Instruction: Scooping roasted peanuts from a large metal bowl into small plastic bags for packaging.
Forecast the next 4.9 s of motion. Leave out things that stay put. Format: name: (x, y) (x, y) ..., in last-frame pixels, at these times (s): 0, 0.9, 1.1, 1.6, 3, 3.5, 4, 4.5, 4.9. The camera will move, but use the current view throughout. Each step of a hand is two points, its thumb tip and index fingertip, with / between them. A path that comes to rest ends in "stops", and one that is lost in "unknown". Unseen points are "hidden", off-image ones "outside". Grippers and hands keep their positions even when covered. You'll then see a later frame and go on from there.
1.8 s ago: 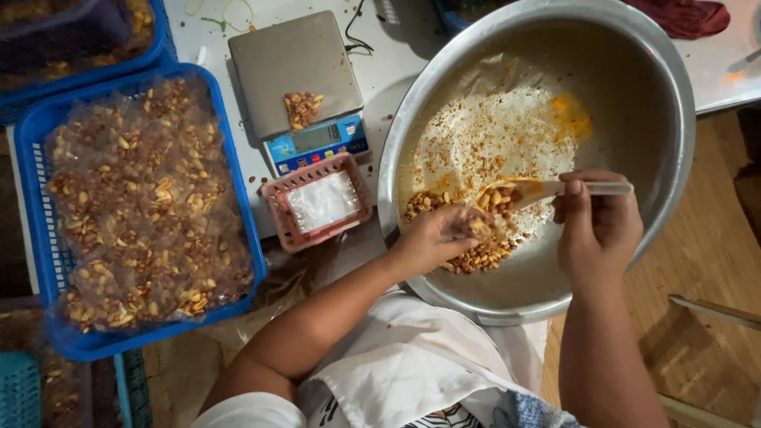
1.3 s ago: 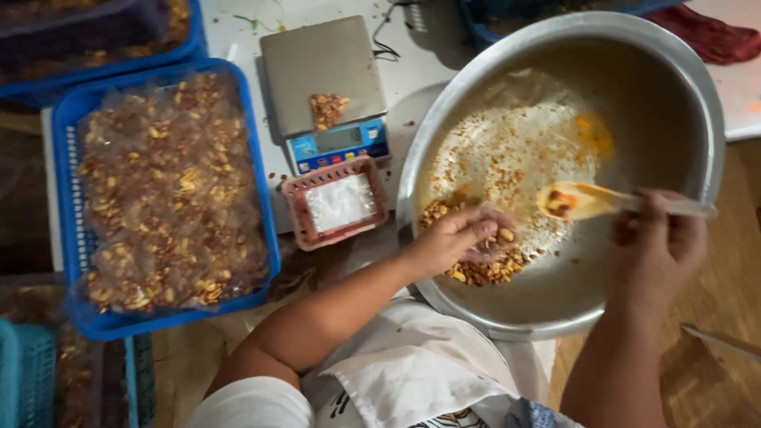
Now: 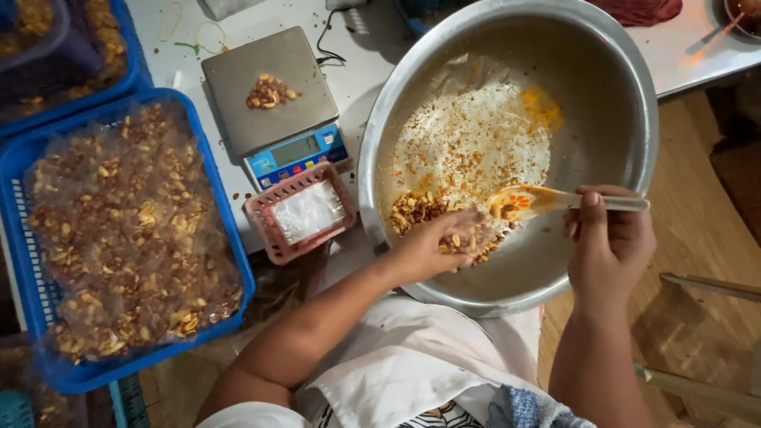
plastic spoon: (559, 201) (548, 221) (531, 225) (567, 225) (561, 215) (504, 231) (503, 226) (501, 229) (482, 236)
small clear plastic bag: (466, 239) (263, 89) (270, 117) (270, 117) (270, 117) (266, 89) (19, 148) (67, 154) hidden
small clear plastic bag: (270, 92) hidden hidden (432, 247) (317, 99) (270, 98) (231, 98) stops
left hand: (468, 264)/(474, 212) (240, 122)/(251, 92) (318, 74)/(358, 87) (427, 267)/(446, 229) (310, 93)/(333, 93) (258, 83)/(257, 75) outside/(8, 135) (100, 155)/(67, 135) (313, 244)/(311, 205)
right hand: (595, 191)/(584, 196) (573, 228)/(576, 218) (558, 219)/(557, 217) (594, 220)/(582, 219) (594, 220)/(589, 217) (532, 225)/(534, 227) (518, 213)/(517, 214) (531, 221)/(533, 233) (486, 223)/(490, 226)

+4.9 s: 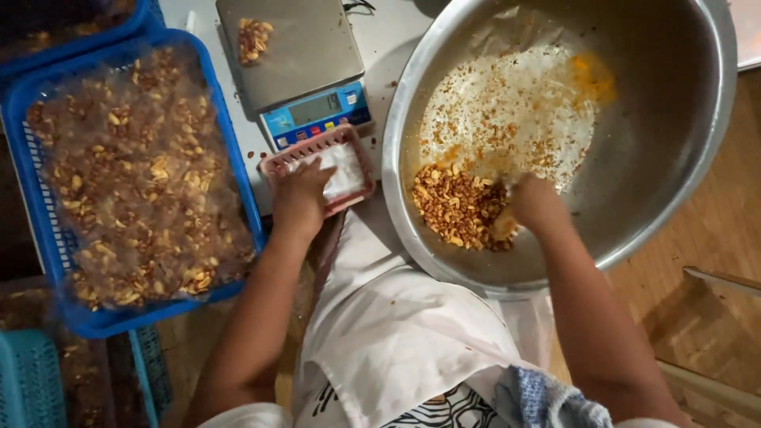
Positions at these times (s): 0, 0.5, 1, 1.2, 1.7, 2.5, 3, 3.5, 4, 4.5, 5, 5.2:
plastic spoon: (509, 212) (460, 188) (580, 152) (555, 170) (598, 151) (606, 182) (604, 194) (509, 208) (463, 195) (525, 183) (649, 195) (635, 207)
small clear plastic bag: (253, 40) (253, 40) (253, 40) (253, 40) (253, 40) (195, 32) (158, 68) hidden hidden hidden hidden hidden
small clear plastic bag: hidden (319, 159) (476, 201) (485, 201) (479, 211) (275, 69) (275, 69) (275, 69) (275, 69) (275, 69) (280, 48) (283, 40)
small clear plastic bag: hidden hidden hidden hidden hidden hidden hidden hidden (341, 172) (474, 204) (304, 9) (292, 15)
left hand: (332, 207)/(332, 166) (313, 145)/(324, 149) (482, 225)/(481, 213) (487, 227)/(491, 204) (477, 206)/(492, 206) (172, 11)/outside (186, 57)/(142, 27) (330, 202)/(330, 181) (324, 151)/(343, 159) (482, 229)/(484, 203) (306, 6)/(317, 6) (299, 46)/(289, 18)
right hand: (515, 198)/(518, 202) (453, 177)/(457, 181) (609, 138)/(604, 154) (585, 171)/(573, 171) (641, 145)/(639, 147) (646, 181)/(641, 179) (619, 203)/(626, 185) (523, 197)/(525, 199) (470, 174)/(470, 182) (566, 182)/(547, 192) (686, 218)/(684, 212) (672, 218)/(665, 215)

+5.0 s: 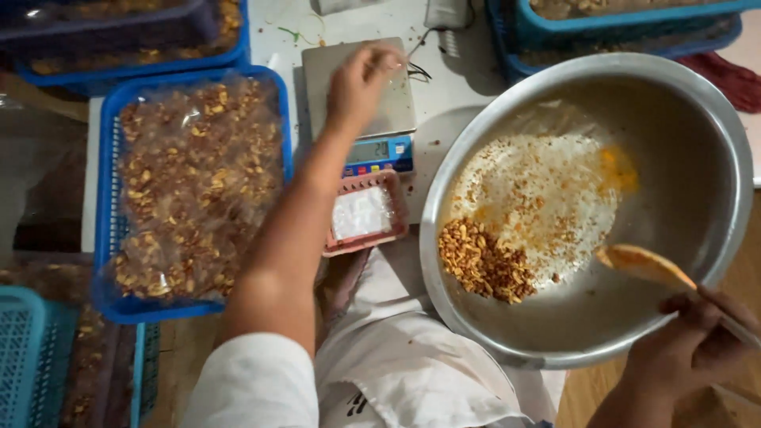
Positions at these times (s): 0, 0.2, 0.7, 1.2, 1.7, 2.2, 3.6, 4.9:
plastic spoon: (672, 277) (658, 286) (649, 283) (660, 299) (532, 284) (541, 268) (575, 249) hidden
small clear plastic bag: (353, 92) (357, 85) (424, 176) (492, 270) (363, 142) hidden (350, 104) hidden
small clear plastic bag: (386, 65) (376, 68) (350, 76) (350, 76) (350, 76) (412, 88) (489, 270) (279, 180)
left hand: (390, 64)/(398, 65) (369, 93)/(367, 70) (409, 155)/(416, 152) (490, 247)/(504, 251) (391, 135)/(398, 129) (400, 68)/(391, 51) (480, 290)/(505, 256) (273, 165)/(261, 145)
right hand: (707, 305)/(705, 298) (693, 302)/(687, 298) (690, 301)/(682, 291) (699, 318)/(694, 313) (551, 277)/(553, 282) (565, 265)/(560, 264) (602, 244)/(595, 244) unknown

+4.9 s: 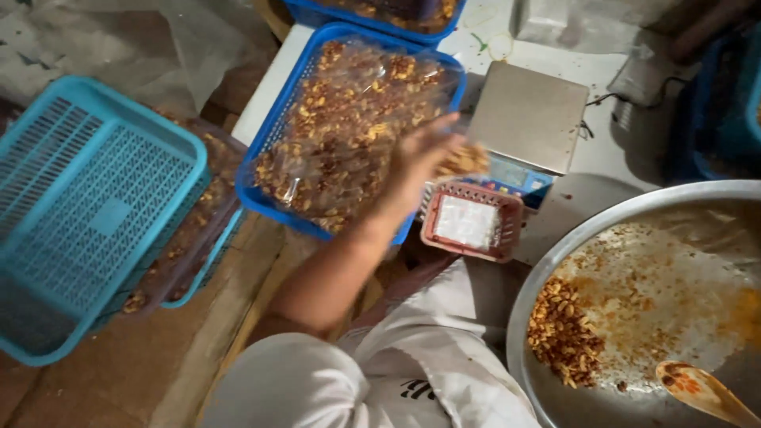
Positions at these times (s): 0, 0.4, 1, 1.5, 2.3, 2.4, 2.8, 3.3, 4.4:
plastic spoon: hidden (675, 402) outside outside outside outside outside outside outside
large metal bowl: (672, 333) (672, 333) (622, 303) (623, 313) (681, 334) (666, 328) (697, 315) (641, 315) (630, 316)
left hand: (464, 144)/(459, 123) (391, 177)/(370, 150) (518, 295)/(523, 248) (518, 337)/(517, 276) (615, 231)/(624, 204) (606, 220)/(611, 193) (618, 213)/(619, 177) (598, 224)/(594, 183) (554, 242)/(544, 206)

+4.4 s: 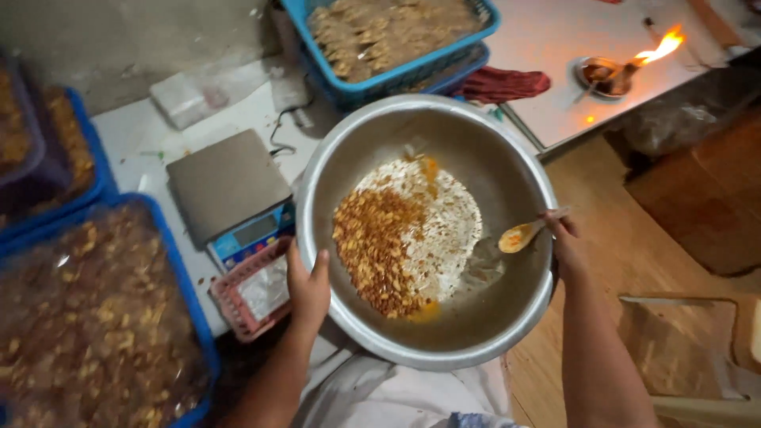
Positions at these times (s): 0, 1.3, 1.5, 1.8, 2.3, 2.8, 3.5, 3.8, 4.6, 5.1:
plastic spoon: (530, 231) (541, 249) (558, 266) (560, 255) (547, 259) (527, 260) (391, 269) (394, 275) (463, 259) (402, 262)
large metal bowl: (428, 232) (435, 200) (444, 213) (447, 190) (440, 197) (436, 222) (437, 215) stops
small clear plastic bag: hidden hidden hidden hidden hidden hidden (271, 264) (295, 275) (378, 282) (361, 294)
left hand: (326, 251)/(297, 235) (313, 205)/(300, 185) (306, 225)/(297, 204) (307, 211)/(300, 199) (318, 213)/(302, 200) (304, 249)/(300, 240) (261, 263)/(267, 264) (285, 256)/(298, 264) (390, 296)/(389, 296) (373, 300)/(370, 298)
right hand: (546, 215)/(546, 215) (568, 250)/(564, 249) (581, 262)/(580, 265) (586, 244)/(578, 252) (574, 255)/(574, 255) (542, 251)/(542, 250) (382, 255)/(377, 264) (384, 255)/(386, 261) (470, 241)/(469, 250) (408, 258)/(406, 256)

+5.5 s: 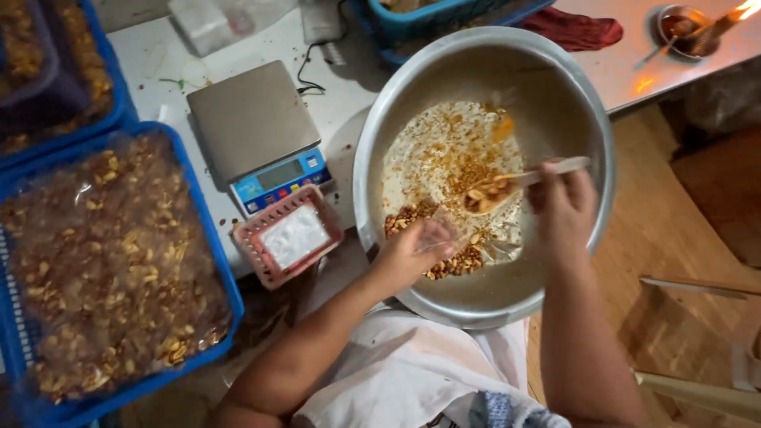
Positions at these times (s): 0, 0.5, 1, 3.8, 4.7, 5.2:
plastic spoon: (517, 183) (557, 216) (534, 250) (487, 272) stops
small clear plastic bag: (440, 234) (436, 231) (255, 129) stops
left hand: (452, 253)/(446, 237) (438, 228)/(449, 218) (328, 153)/(321, 128) unknown
right hand: (545, 171)/(539, 173) (581, 234)/(578, 226) (561, 256)/(557, 252) (510, 270)/(504, 267) stops

